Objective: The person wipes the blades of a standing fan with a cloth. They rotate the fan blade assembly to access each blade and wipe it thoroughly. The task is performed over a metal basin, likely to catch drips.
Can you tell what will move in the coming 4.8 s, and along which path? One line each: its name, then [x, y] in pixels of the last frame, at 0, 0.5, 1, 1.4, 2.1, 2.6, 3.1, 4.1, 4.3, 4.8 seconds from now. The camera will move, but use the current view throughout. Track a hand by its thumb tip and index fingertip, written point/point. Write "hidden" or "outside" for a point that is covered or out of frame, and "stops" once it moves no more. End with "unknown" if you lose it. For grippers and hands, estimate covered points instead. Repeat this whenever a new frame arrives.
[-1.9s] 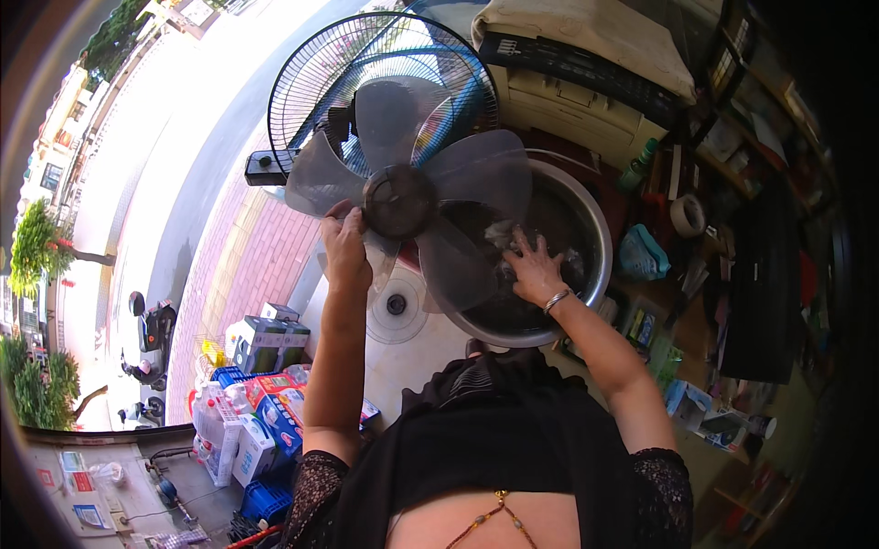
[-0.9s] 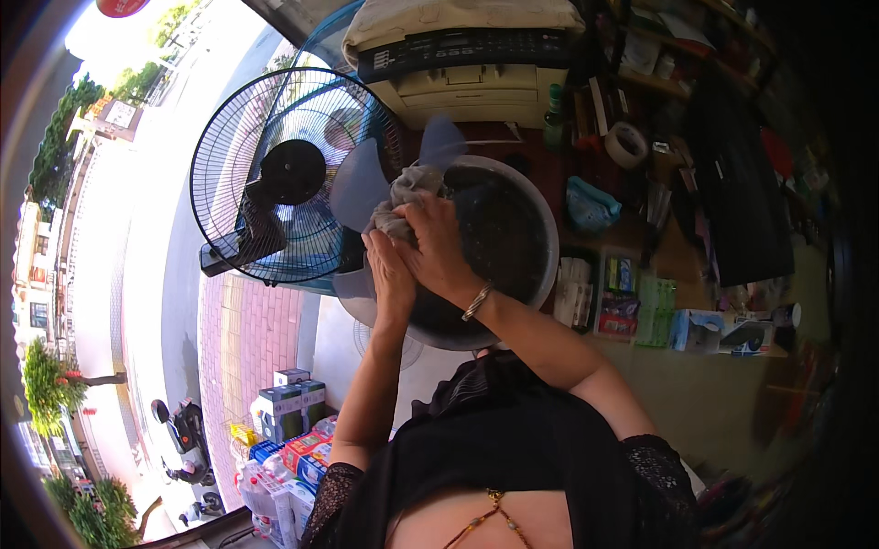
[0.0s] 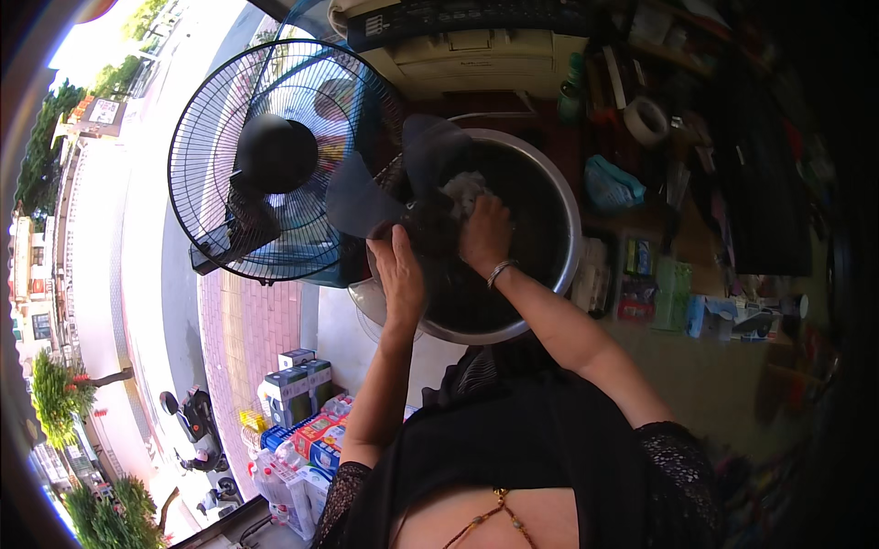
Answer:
translucent gray fan blade assembly: [423, 224] [429, 223] [420, 215] [424, 212] [430, 222] [426, 218] [421, 215] [417, 215] [410, 214] [409, 213]
gray cloth: [464, 192] [483, 218] [414, 226] [422, 204] [461, 248] [501, 224] [410, 258] [486, 238] [489, 237] [409, 236]
left hand: [397, 229]/[389, 223] [391, 231]/[389, 214] [412, 238]/[412, 209] [400, 224]/[413, 207] [374, 215]/[407, 215] [387, 232]/[387, 210] [369, 210]/[397, 209] [351, 210]/[384, 203] [361, 212]/[380, 204] [358, 208]/[386, 199]
right hand: [469, 221]/[476, 208] [498, 241]/[490, 224] [436, 248]/[417, 225] [446, 223]/[425, 205] [476, 260]/[462, 258] [510, 252]/[500, 234] [435, 274]/[407, 261] [510, 273]/[491, 254] [505, 264]/[487, 247] [418, 267]/[396, 255]

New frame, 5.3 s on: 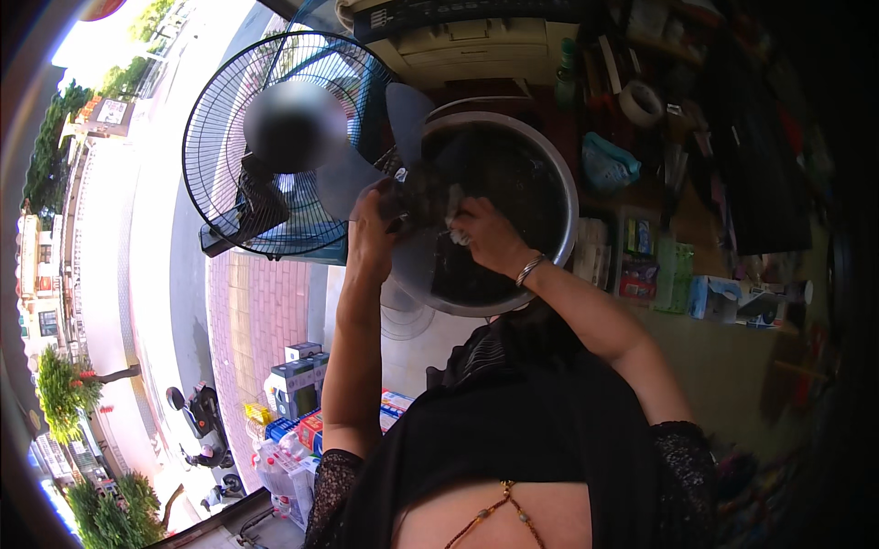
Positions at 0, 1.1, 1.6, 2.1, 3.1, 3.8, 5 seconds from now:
translucent gray fan blade assembly: [419, 196] [419, 187] [426, 199] [435, 195] [443, 191] [435, 197] [407, 177]
gray cloth: [456, 215] [418, 171] [434, 202] [453, 193] [468, 168] [473, 204] [498, 195]
left hand: [384, 193]/[392, 181] [417, 220]/[415, 193] [419, 218]/[422, 189] [431, 222]/[411, 191] [434, 224]/[416, 194] [414, 225]/[395, 199] [392, 211]/[370, 188]
right hand: [473, 237]/[453, 227] [431, 184]/[415, 170] [447, 230]/[431, 211] [464, 198]/[451, 171] [475, 188]/[471, 156] [472, 195]/[464, 184] [503, 192]/[494, 181]

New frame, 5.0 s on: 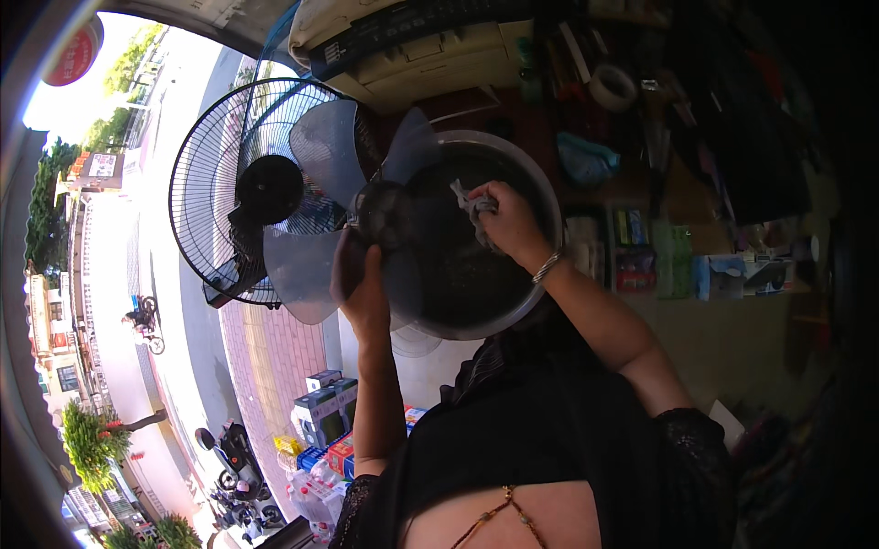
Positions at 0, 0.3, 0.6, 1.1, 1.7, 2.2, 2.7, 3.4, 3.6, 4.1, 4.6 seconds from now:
translucent gray fan blade assembly: [383, 214] [373, 216] [388, 216] [388, 210] [398, 198] [396, 206] [368, 188] [406, 202] [407, 197] [379, 220] [344, 236]
gray cloth: [478, 214] [475, 215] [451, 217] [436, 221] [415, 252] [421, 200] [467, 217] [476, 237] [475, 229] [454, 248] [463, 232]
left hand: [374, 250]/[350, 230] [364, 250]/[353, 233] [375, 248]/[366, 234] [374, 243]/[368, 231] [389, 236]/[384, 222] [391, 240]/[388, 224] [346, 234]/[339, 214] [412, 256]/[413, 218] [417, 275]/[422, 235] [378, 262]/[384, 233] [359, 265]/[325, 242]
right hand: [483, 210]/[472, 200] [486, 244]/[472, 219] [449, 227]/[443, 201] [428, 235]/[431, 205] [426, 269]/[410, 253] [419, 215]/[414, 189] [474, 227]/[458, 205] [472, 209]/[455, 213] [483, 191]/[458, 204] [454, 214]/[436, 225] [476, 265]/[454, 208]

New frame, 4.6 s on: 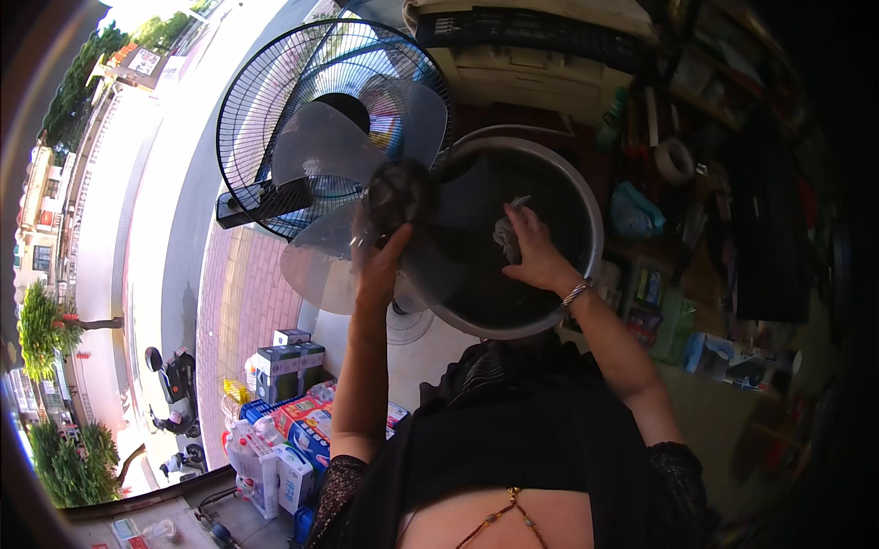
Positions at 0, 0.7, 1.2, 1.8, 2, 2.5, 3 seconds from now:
translucent gray fan blade assembly: [401, 196] [445, 200] [460, 202] [461, 198] [456, 198] [466, 200] [467, 199]
gray cloth: [507, 236] [503, 210] [480, 207] [508, 232] [516, 234] [503, 223] [469, 195]
left hand: [407, 229]/[377, 196] [453, 233]/[425, 184] [461, 232]/[436, 183] [465, 233]/[436, 171] [458, 231]/[430, 169] [463, 244]/[441, 177] [478, 229]/[463, 182]
right hand: [507, 271]/[506, 211] [498, 224]/[510, 192] [495, 221]/[489, 199] [507, 210]/[506, 207] [520, 252]/[520, 222] [501, 230]/[503, 195] [471, 219]/[467, 189]

